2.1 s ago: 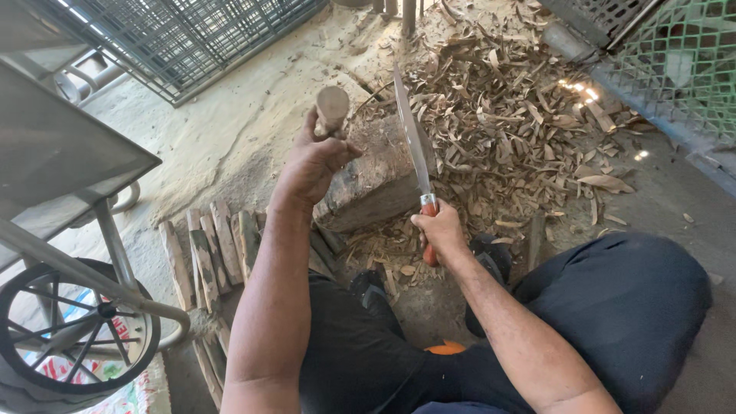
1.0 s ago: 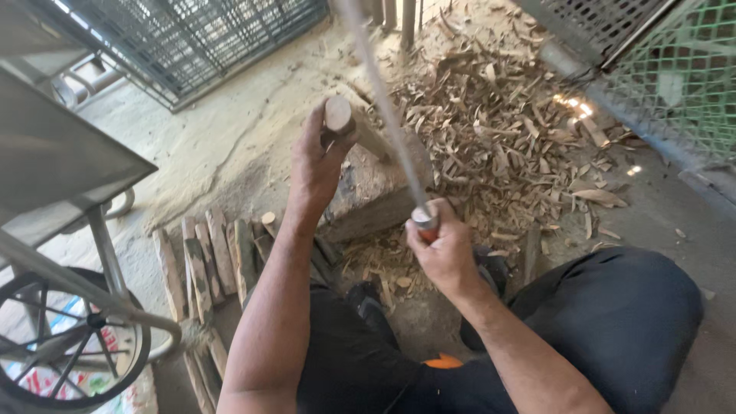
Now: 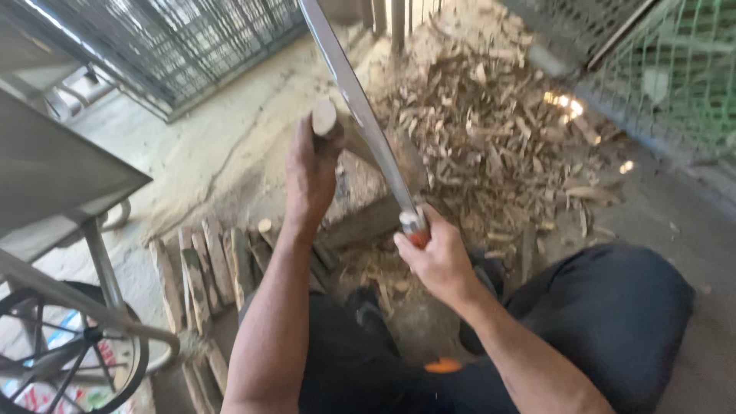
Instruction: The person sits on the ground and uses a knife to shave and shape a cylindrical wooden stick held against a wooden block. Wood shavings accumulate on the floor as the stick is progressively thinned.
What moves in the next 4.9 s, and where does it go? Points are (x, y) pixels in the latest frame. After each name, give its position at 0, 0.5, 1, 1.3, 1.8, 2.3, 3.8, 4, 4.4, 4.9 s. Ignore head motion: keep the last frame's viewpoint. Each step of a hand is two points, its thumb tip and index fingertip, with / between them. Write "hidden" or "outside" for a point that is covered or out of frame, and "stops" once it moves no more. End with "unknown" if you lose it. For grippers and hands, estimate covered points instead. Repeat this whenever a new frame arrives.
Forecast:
long knife with orange handle: (363, 117) (377, 127) (376, 127) (356, 125) (353, 119) (364, 130) (390, 151) (392, 130) (409, 171) (377, 144)
cylindrical wooden stick: (348, 138) (353, 141) (354, 140) (348, 135) (349, 138) (344, 135) (364, 141) (366, 143) (359, 147) (359, 146)
left hand: (338, 138)/(327, 113) (343, 136)/(327, 111) (342, 138)/(326, 113) (343, 138)/(326, 116) (344, 137)/(322, 120) (342, 138)/(318, 100) (355, 147)/(338, 109) (354, 151)/(339, 109) (345, 146)/(329, 112) (355, 152)/(332, 123)
right hand: (398, 237)/(406, 231) (406, 236)/(414, 230) (404, 238)/(415, 238) (394, 231)/(404, 223) (399, 233)/(406, 218) (401, 248)/(408, 239) (402, 242)/(412, 236) (418, 255)/(427, 246) (419, 255)/(425, 244) (408, 256)/(419, 247)

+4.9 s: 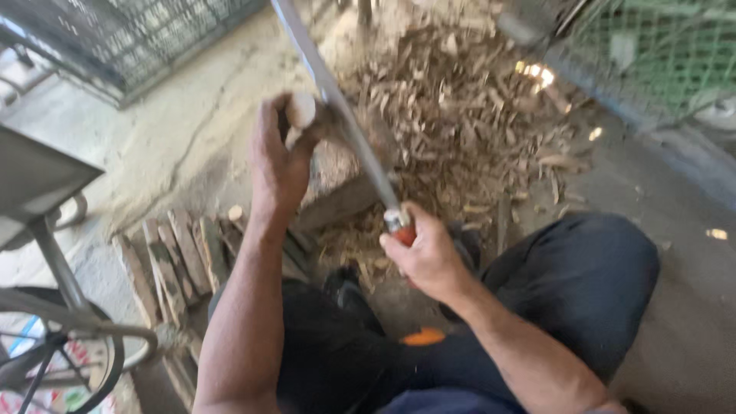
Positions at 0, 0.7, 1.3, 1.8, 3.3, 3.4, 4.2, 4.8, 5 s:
long knife with orange handle: (345, 121) (379, 120) (368, 124) (351, 115) (332, 123) (330, 122) (330, 126) (344, 139) (348, 146)
cylindrical wooden stick: (327, 124) (323, 125) (322, 127) (312, 126) (316, 123) (314, 125) (312, 126) (309, 129) (315, 128)
left hand: (322, 130)/(296, 99) (316, 125)/(283, 105) (313, 121)/(282, 106) (288, 120)/(267, 77) (309, 129)/(282, 90) (308, 130)/(279, 90) (302, 126)/(273, 89) (289, 126)/(267, 88) (295, 122)/(265, 86)

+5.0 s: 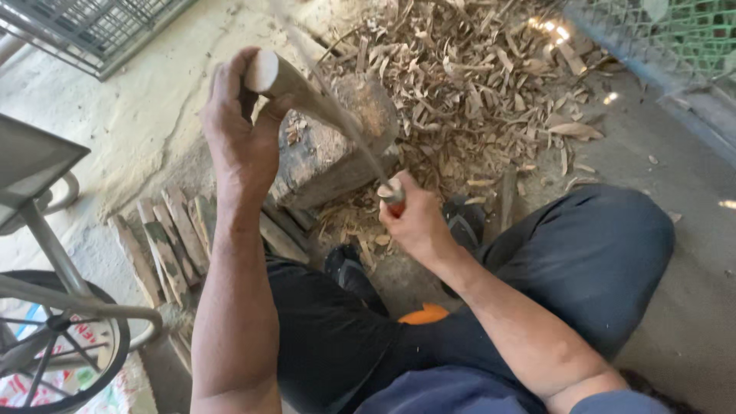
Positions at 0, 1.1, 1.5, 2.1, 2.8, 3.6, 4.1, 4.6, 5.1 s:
long knife with orange handle: (345, 117) (374, 113) (368, 113) (364, 110) (371, 118) (389, 129) (389, 125) (392, 136) (388, 113)
cylindrical wooden stick: (308, 99) (288, 81) (289, 87) (288, 86) (299, 86) (296, 85) (305, 86) stops
left hand: (286, 93)/(250, 52) (304, 73)/(267, 60) (290, 64)/(260, 46) (289, 65)/(253, 46) (295, 63)/(247, 43) (299, 62)/(245, 36) (301, 60)/(256, 38) (286, 47)/(249, 34) (290, 49)/(221, 43)
right hand: (387, 205)/(396, 201) (395, 204)/(405, 196) (390, 193)/(403, 189) (393, 190)/(401, 184) (399, 190)/(404, 179) (406, 192)/(413, 184) (403, 190)/(409, 183) (402, 197)/(411, 191) (407, 184)/(418, 176)

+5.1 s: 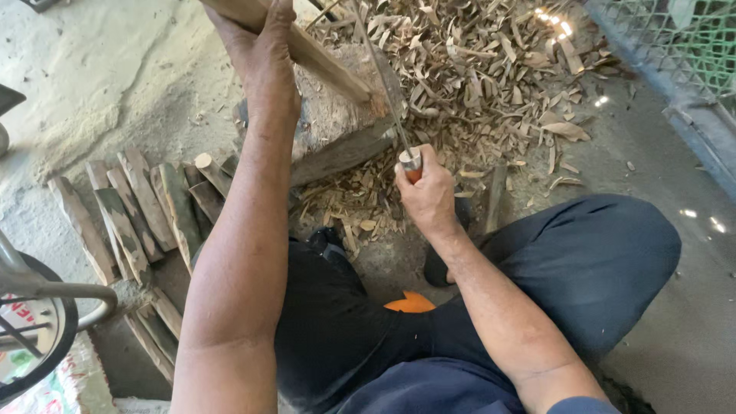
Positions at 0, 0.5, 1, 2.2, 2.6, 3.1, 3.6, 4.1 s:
long knife with orange handle: (386, 92) (377, 85) (392, 91) (393, 93) (393, 107) (392, 106) (392, 113) (384, 97)
cylindrical wooden stick: (301, 48) (301, 37) (319, 51) (314, 48) (311, 45) (306, 41) (322, 51) (317, 43)
left hand: (288, 4)/outside (302, 1)/outside (311, 5)/outside (315, 19)/outside (314, 17)/outside (311, 19)/outside (308, 5)/outside (316, 13)/outside

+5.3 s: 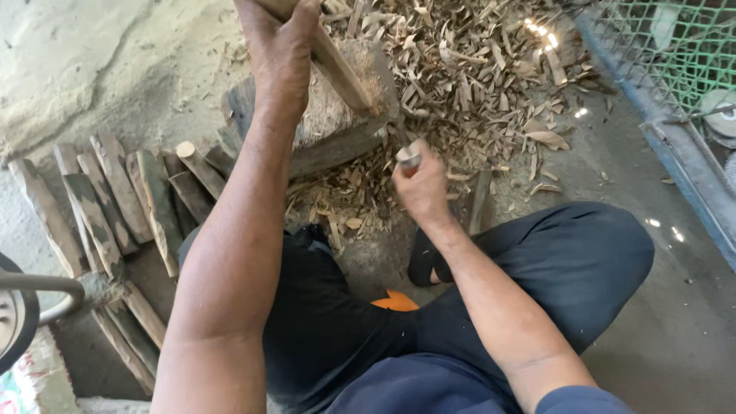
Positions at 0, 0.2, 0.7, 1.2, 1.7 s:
long knife with orange handle: (393, 101) (382, 104) (378, 103) (385, 107) (374, 82)
cylindrical wooden stick: (322, 48) (313, 43) (308, 41) (305, 34) (318, 16)
left hand: (312, 10)/outside (311, 8)/outside outside outside (349, 27)/(322, 1)
right hand: (399, 168)/(406, 164) (394, 177)/(400, 166) (384, 179)/(392, 170) (383, 179)/(389, 167) (384, 163)/(399, 150)

